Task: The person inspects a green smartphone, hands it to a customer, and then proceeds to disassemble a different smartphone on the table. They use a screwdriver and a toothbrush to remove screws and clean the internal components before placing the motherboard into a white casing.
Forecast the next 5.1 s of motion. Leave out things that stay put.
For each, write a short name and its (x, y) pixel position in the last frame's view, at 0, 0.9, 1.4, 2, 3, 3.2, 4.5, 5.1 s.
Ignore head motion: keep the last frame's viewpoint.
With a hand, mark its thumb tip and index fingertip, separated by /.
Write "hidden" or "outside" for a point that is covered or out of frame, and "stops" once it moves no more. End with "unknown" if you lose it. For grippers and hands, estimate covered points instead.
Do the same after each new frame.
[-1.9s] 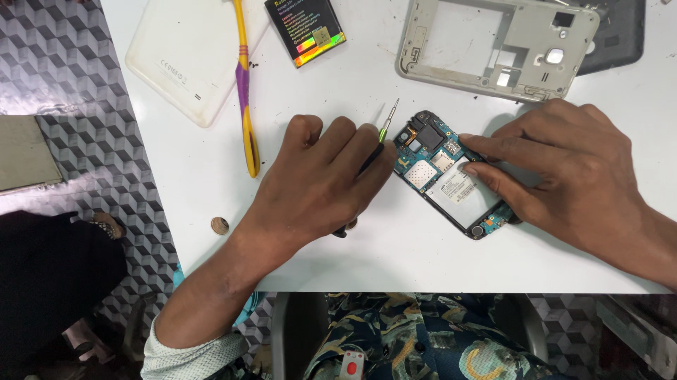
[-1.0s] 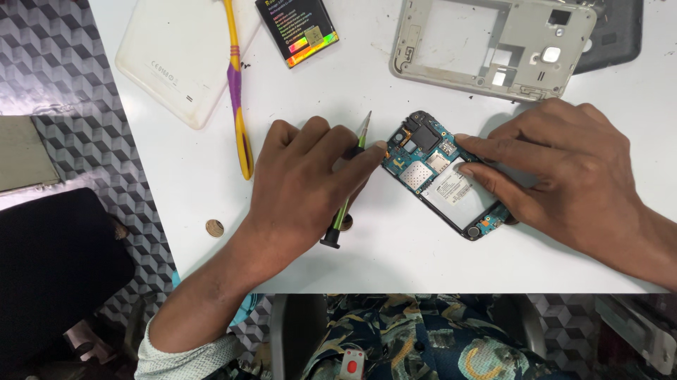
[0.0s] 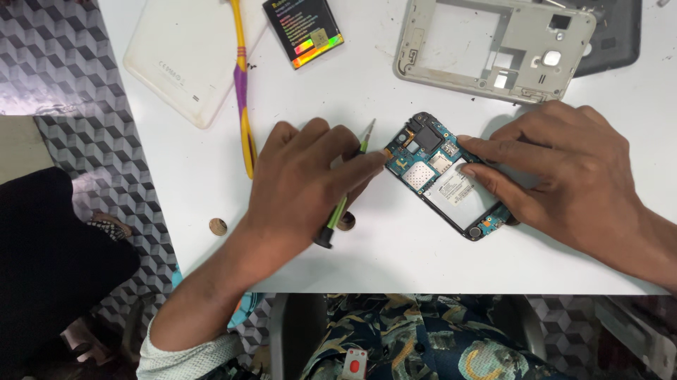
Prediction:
green and black screwdriver: (348, 183) (328, 112) (293, 120) stops
opened black smartphone body: (449, 176) (449, 176) (449, 176) (449, 176) (449, 176) (449, 176) (422, 166) (420, 162)
silver-white phone midframe: (493, 49) (493, 49) (493, 49) (464, 47) (390, 161) (378, 192) (283, 214) (283, 220)
blue-green phone motherboard: (426, 156) (426, 156) (426, 156) (426, 156) (426, 156) (424, 154) (408, 141) (408, 135)
left hand: (363, 184)/(383, 152) (310, 155)/(355, 100) (219, 141)/(216, 96) (239, 226)/(236, 190) (337, 166)/(348, 111) (333, 196)/(350, 158) (251, 240)/(258, 206) (253, 243)/(259, 207)
right hand: (479, 176)/(474, 146) (516, 148)/(518, 122) (495, 145)/(507, 102) (442, 99)/(447, 58) (449, 224)/(411, 202) (454, 252)/(406, 236) (414, 219)/(477, 164) (414, 216)/(483, 140)

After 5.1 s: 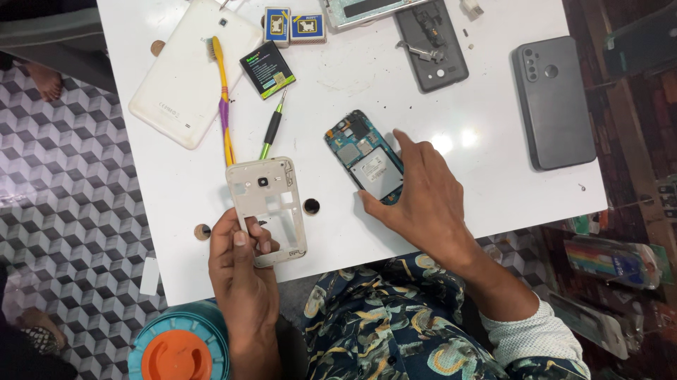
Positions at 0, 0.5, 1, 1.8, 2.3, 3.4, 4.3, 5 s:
opened black smartphone body: (365, 159) (368, 159) (364, 163) (332, 193) (331, 195) (435, 167) (423, 169) (412, 170)
silver-white phone midframe: (267, 211) (266, 211) (263, 209) (250, 230) (253, 230) (291, 171) (336, 159) (342, 210)
blue-green phone motherboard: (353, 140) (358, 137) (357, 141) (328, 170) (326, 172) (446, 141) (430, 142) (418, 150)
left hand: (243, 232)/(245, 207) (241, 231)/(245, 206) (239, 230)/(241, 205) (230, 224)/(246, 200) (239, 221)/(251, 202) (282, 162)/(305, 157) (304, 175)/(314, 156) (343, 239)/(332, 263)
right hand: (367, 198)/(401, 134) (365, 181)/(390, 135) (371, 178)/(376, 154) (340, 210)/(346, 184) (340, 212)/(345, 188) (433, 184)/(447, 165) (422, 185)/(434, 165) (408, 187)/(414, 169)

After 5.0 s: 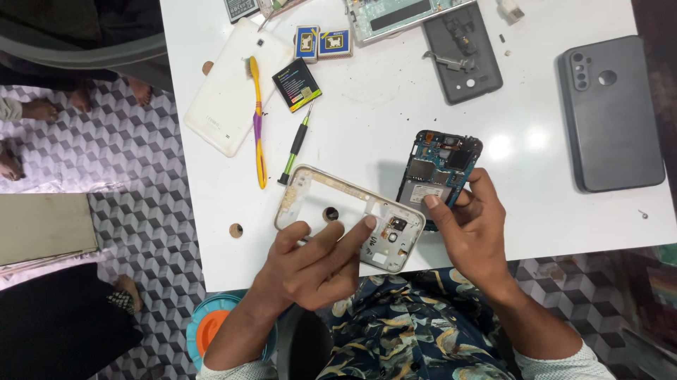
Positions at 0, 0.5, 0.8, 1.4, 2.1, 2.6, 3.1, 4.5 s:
opened black smartphone body: (438, 182) (435, 185) (434, 186) (431, 186) (496, 20) (461, 23) (486, 27) (388, 183)
silver-white phone midframe: (350, 218) (349, 226) (348, 225) (341, 204) (311, 192) (305, 201) (306, 197) (267, 196)
blue-green phone motherboard: (443, 161) (440, 164) (439, 164) (435, 163) outside (423, 67) (345, 99) (345, 99)
left hand: (354, 245)/(341, 266) (359, 251)/(340, 269) (361, 246)/(337, 269) (347, 221)/(333, 241) (322, 212)/(304, 223) (313, 218)/(296, 233) (307, 212)/(292, 217) (255, 209)/(226, 187)
right hand: (430, 199)/(438, 181) (427, 200)/(436, 184) (426, 201)/(436, 183) (431, 204)/(437, 181) (498, 33)/(521, 6) (473, 49)/(481, 36) (479, 42)/(492, 8) (389, 201)/(394, 156)

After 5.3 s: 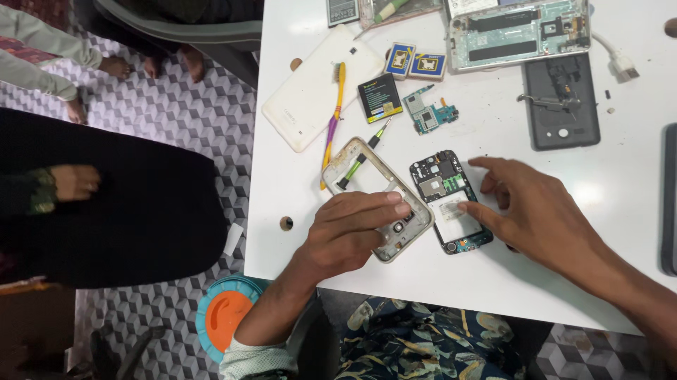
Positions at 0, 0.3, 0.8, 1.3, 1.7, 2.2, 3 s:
silver-white phone midframe: (378, 199) (391, 199) (406, 203) (414, 194) (413, 194) (413, 193) (411, 221)
left hand: (388, 233)/(377, 241) (404, 247)/(394, 242) (418, 238)/(408, 237) (418, 273)/(416, 228) (428, 233)/(441, 210) (427, 234)/(440, 211) (538, 135)/(545, 126)
right hand: (463, 211)/(472, 163) (458, 253)/(445, 196) (462, 240)/(451, 215) (471, 235)/(459, 217) (481, 235)/(462, 221) (476, 238)/(461, 224) (467, 250)/(447, 237)

